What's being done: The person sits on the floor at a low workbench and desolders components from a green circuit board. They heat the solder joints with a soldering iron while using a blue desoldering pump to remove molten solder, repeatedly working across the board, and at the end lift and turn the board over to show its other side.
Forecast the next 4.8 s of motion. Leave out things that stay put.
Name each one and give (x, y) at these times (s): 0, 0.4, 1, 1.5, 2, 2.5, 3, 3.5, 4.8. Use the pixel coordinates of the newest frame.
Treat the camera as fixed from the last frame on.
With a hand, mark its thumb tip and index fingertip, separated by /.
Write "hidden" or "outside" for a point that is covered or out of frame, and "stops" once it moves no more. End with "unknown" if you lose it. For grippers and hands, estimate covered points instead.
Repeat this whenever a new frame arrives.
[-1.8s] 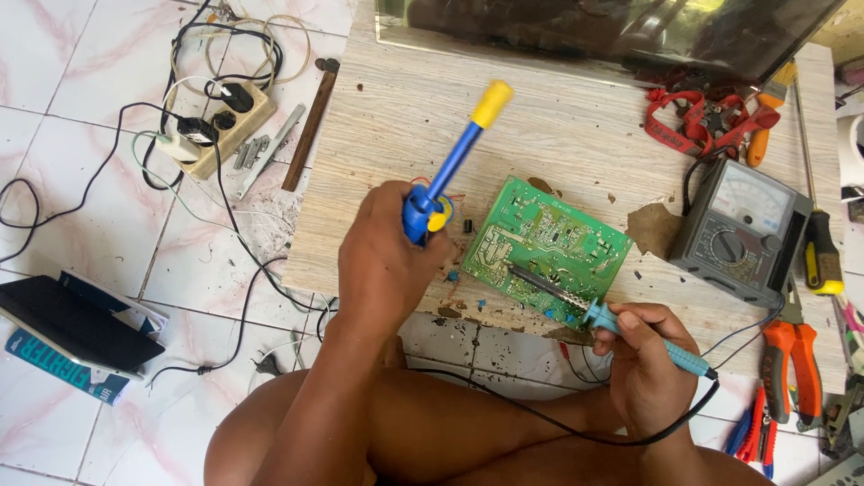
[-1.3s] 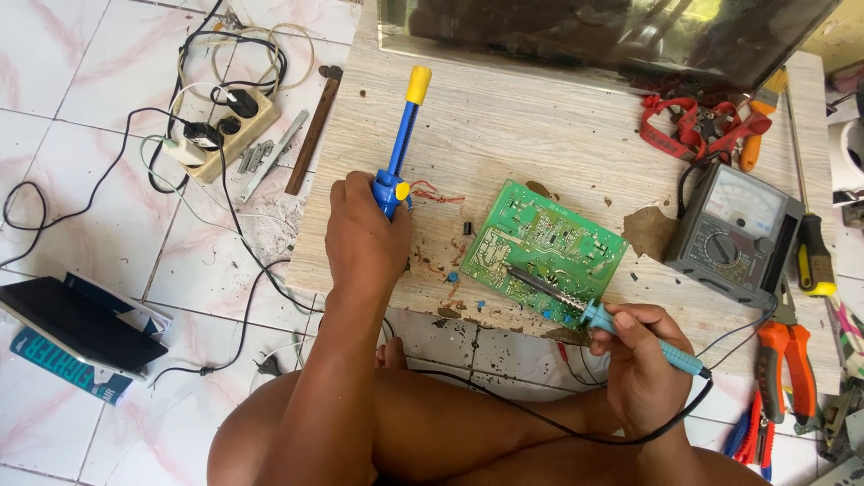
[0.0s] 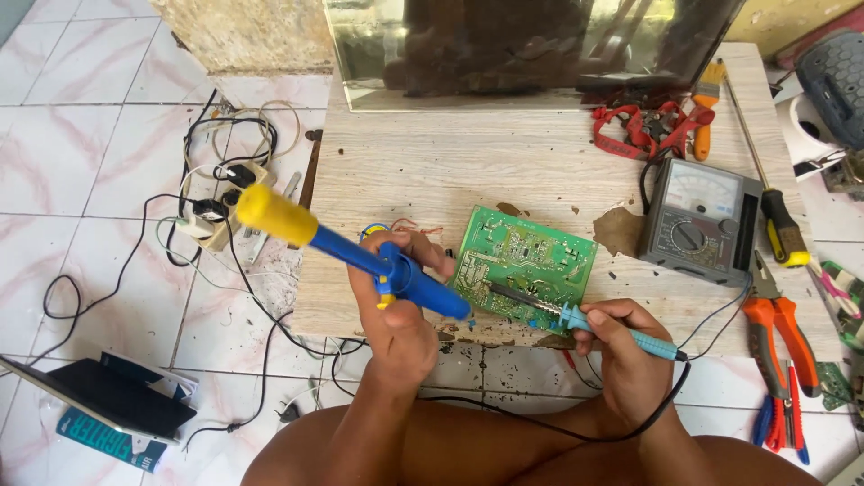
blue and yellow desoldering pump: (397, 273) (416, 273) (422, 270) (423, 270) (425, 267) (435, 270) (429, 287) (537, 406) (429, 277)
light blue soldering iron: (578, 319) (578, 321) (577, 321) (577, 322) (577, 323) (577, 321) (598, 315) (608, 337) (638, 300)
blue and yellow solder spool: (374, 235) (374, 235) (374, 235) (374, 235) (374, 235) (374, 235) (374, 235) (374, 235) (384, 257)
left hand: (396, 306)/(403, 235) (420, 313)/(421, 233) (426, 307)/(425, 230) (430, 304)/(428, 232) (431, 303)/(429, 231) (445, 304)/(439, 235) (446, 324)/(436, 245) (541, 409)/(530, 395) (385, 276)/(374, 233)
right hand: (597, 316)/(589, 311) (597, 318)/(589, 313) (597, 318)/(589, 313) (596, 319)/(588, 314) (595, 318)/(587, 313) (598, 319)/(590, 314) (624, 316)/(616, 307) (653, 346)/(626, 332) (681, 307)/(660, 300)

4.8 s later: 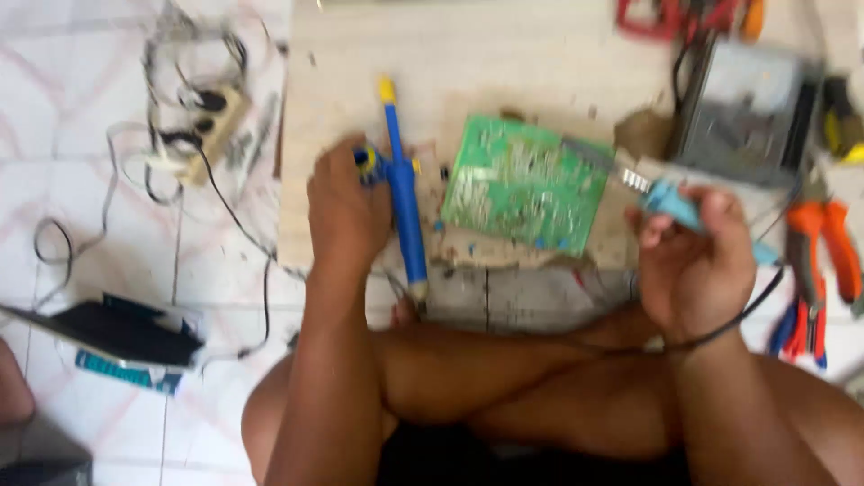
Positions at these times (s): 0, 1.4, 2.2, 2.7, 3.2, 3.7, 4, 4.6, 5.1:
light blue soldering iron: (666, 200) (684, 200) (688, 246) (625, 239) (686, 198) (700, 177) (680, 240) (655, 224) (622, 205)
blue and yellow solder spool: (367, 163) (430, 184) (499, 310) (555, 335) (457, 206) (419, 183) (412, 272) (417, 234) (419, 171)
left hand: (378, 191)/(361, 141) (465, 174)/(413, 146) (523, 277)/(506, 220) (577, 306)/(556, 232) (484, 224)/(474, 182) (453, 205)/(435, 169) (456, 233)/(431, 194) (449, 229)/(435, 184) (457, 210)/(450, 160)
right hand: (718, 204)/(692, 197) (727, 202)/(701, 190) (676, 291)/(678, 255) (592, 304)/(614, 265) (672, 241)/(678, 223) (675, 268)/(673, 247) (696, 254)/(703, 233) (677, 231)/(677, 218) (647, 204)/(642, 199)

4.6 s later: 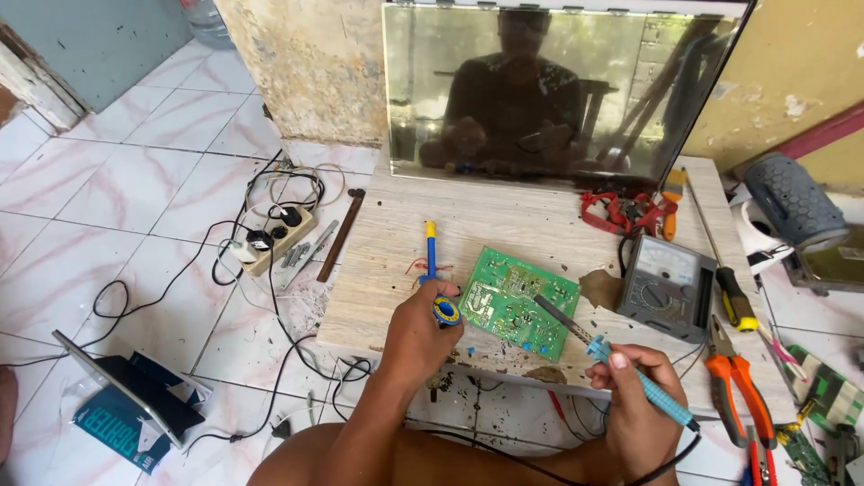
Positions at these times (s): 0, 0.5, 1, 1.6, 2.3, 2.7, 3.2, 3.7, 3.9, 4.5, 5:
light blue soldering iron: (603, 352) (583, 339) (570, 345) (564, 343) stops
blue and yellow solder spool: (445, 311) (454, 297) (457, 299) (458, 301) (459, 303) (460, 303) (457, 302) (460, 303) (461, 304) (458, 300) (400, 263)
left hand: (458, 328)/(454, 295) (465, 319)/(465, 284) (467, 321)/(466, 284) (466, 322)/(468, 287) (468, 326)/(469, 289) (468, 326)/(470, 290) (465, 324)/(467, 289) (467, 326)/(470, 290) (467, 325)/(469, 288) (467, 322)/(466, 285) (414, 274)/(399, 247)
right hand: (618, 359)/(618, 350) (600, 340)/(596, 337) (586, 345)/(583, 340) (578, 341)/(576, 339) (577, 341)/(575, 342) (575, 339)/(574, 340) (569, 349)/(570, 337) (573, 346)/(573, 337) stops

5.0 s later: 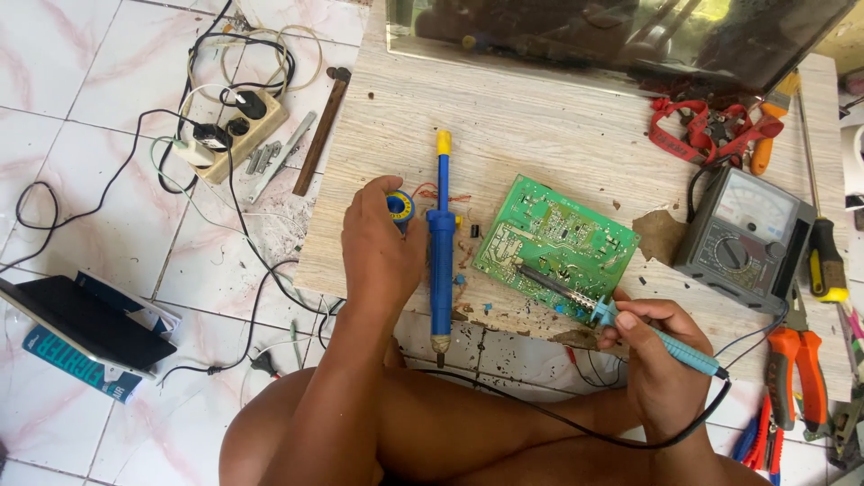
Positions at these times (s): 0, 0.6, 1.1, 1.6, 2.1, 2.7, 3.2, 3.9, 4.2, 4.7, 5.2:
blue and yellow desoldering pump: (441, 236) (444, 238) (456, 217) (463, 222) (479, 237) (490, 240) (493, 239) (497, 239) (380, 197) (374, 209) (495, 247)
left hand: (417, 222)/(396, 182) (449, 254)/(426, 224) (463, 255)/(430, 208) (444, 236)/(486, 189) (477, 285)/(483, 182) (495, 283)/(498, 186) (502, 286)/(502, 187) (518, 289)/(507, 192) (318, 200)/(384, 156) (299, 200)/(369, 174) (499, 284)/(490, 191)

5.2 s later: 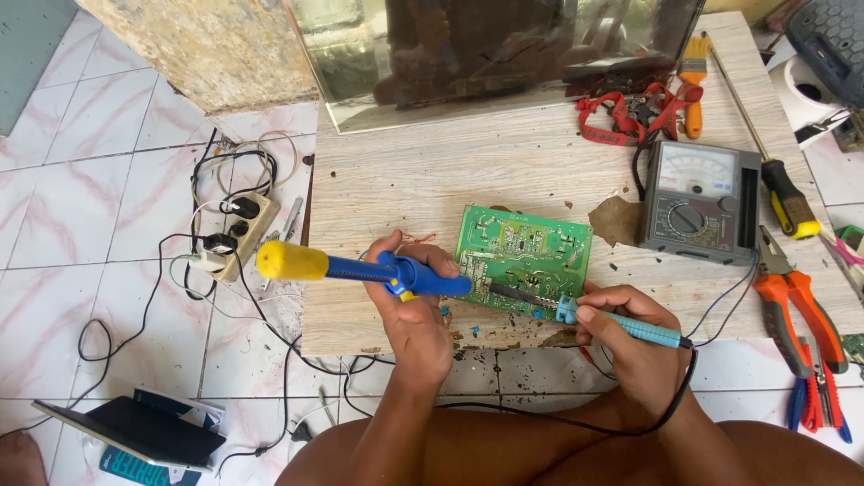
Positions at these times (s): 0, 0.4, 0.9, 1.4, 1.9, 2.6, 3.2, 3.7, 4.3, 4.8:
blue and yellow desoldering pump: (404, 275) (415, 274) (420, 276) (452, 284) (507, 389) (429, 277) (432, 263) stops
light blue soldering iron: (572, 311) (573, 312) (573, 312) (586, 304) (653, 299) (663, 276) (609, 289) (607, 289) (586, 305) (577, 306)
blue and yellow solder spool: (371, 261) (371, 261) (371, 261) (371, 261) (371, 261) (371, 261) (353, 266) (392, 258) (433, 287) (439, 295)
left hand: (400, 305)/(394, 231) (420, 312)/(410, 231) (427, 309)/(417, 232) (468, 318)/(458, 250) (529, 453)/(513, 384) (451, 320)/(421, 266) (390, 285)/(373, 241) (410, 274)/(398, 238) (443, 308)/(443, 270) (442, 319)/(447, 282)
right hand: (585, 316)/(586, 305) (586, 316)/(587, 307) (585, 316)/(587, 308) (601, 306)/(599, 297) (694, 306)/(673, 298) (702, 281)/(686, 274) (642, 287)/(625, 283) (637, 288)/(622, 283) (607, 301)/(601, 296) (599, 302)/(594, 297)

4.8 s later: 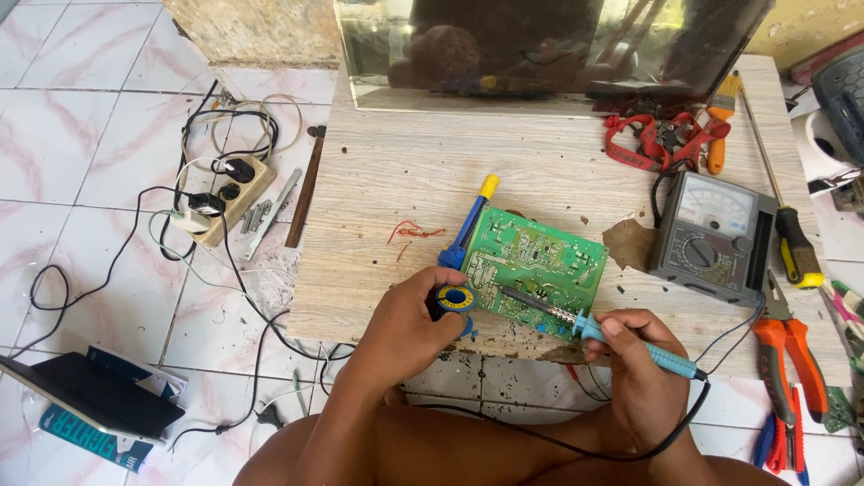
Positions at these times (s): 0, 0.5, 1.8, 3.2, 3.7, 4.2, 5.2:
blue and yellow desoldering pump: (451, 261) (451, 261) (451, 261) (411, 247) (441, 266) (449, 272) (453, 274)
blue and yellow solder spool: (455, 298) (457, 298) (379, 257) (414, 267) stops
left hand: (457, 324)/(464, 286) (459, 325)/(465, 287) (390, 275)/(375, 232) (401, 256)/(425, 215) (434, 305)/(440, 214) (444, 308)/(448, 220) (450, 306)/(453, 222)

